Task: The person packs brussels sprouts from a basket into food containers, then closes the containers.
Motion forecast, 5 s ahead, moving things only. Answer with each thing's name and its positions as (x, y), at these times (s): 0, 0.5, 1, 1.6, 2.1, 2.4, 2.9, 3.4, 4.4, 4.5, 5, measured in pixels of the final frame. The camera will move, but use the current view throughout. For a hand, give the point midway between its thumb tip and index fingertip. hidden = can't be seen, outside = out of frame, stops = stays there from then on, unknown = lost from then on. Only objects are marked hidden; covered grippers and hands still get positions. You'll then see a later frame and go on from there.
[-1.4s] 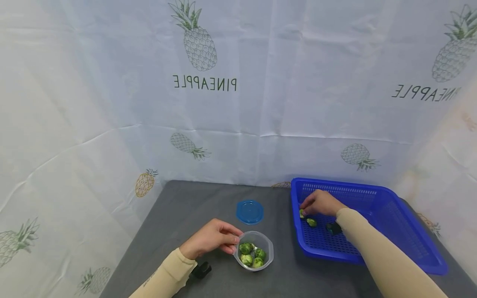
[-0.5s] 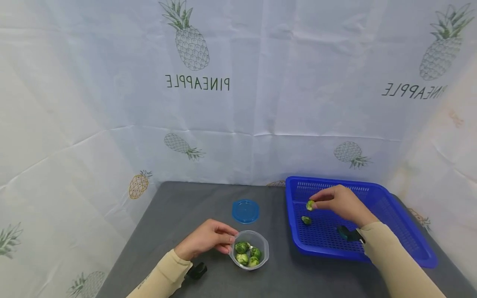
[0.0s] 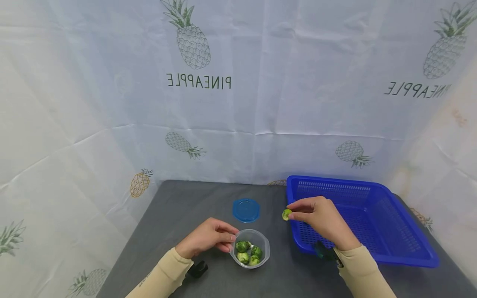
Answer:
yellow-green brussels sprout: (286, 214) (254, 235) (252, 240) stops
green brussels sprout: (307, 219) (307, 219) (307, 219) (307, 219) (307, 219) (307, 219) (307, 219) (307, 219) (308, 218) (310, 217) (308, 209)
right hand: (288, 215) (254, 237) (250, 243) (249, 244) (261, 234) (287, 218) (311, 215) (310, 220) (311, 221) (312, 220) (308, 214)

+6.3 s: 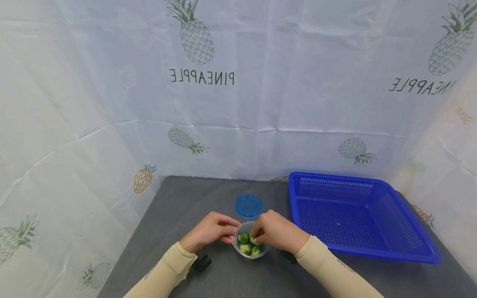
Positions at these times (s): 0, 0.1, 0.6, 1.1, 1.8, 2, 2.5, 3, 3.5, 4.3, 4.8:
round blue plastic lid: (249, 206) (249, 206) (249, 206) (249, 206) (248, 206) (248, 205) (250, 196) (249, 208) (248, 224) (247, 234) (248, 236)
left hand: (239, 230) (238, 230) (237, 228) (234, 202) (236, 202) (236, 202) (236, 195) (234, 206) (232, 218) (234, 231) (235, 234)
right hand: (252, 245) (252, 246) (259, 208) (264, 201) (263, 204) (263, 205) (265, 197) (267, 207) (264, 227) (264, 243) (263, 239)

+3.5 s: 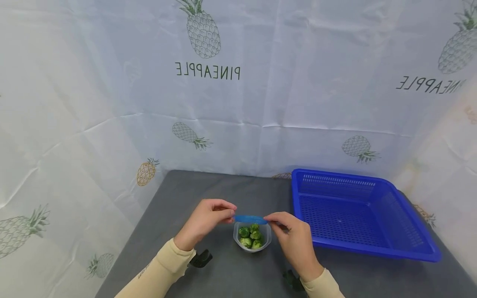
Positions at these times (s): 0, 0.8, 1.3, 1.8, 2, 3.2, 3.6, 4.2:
round blue plastic lid: (251, 219) (250, 229) (251, 231) (251, 231) (249, 227) stops
clear plastic food container: (253, 236) (253, 236) (253, 236) (251, 235) (250, 232) stops
left hand: (235, 213) (237, 227) (238, 229) (236, 226) (236, 223) (238, 222) (240, 224) (240, 227)
right hand: (267, 223) (267, 239) (266, 234) (264, 226) (263, 223) stops

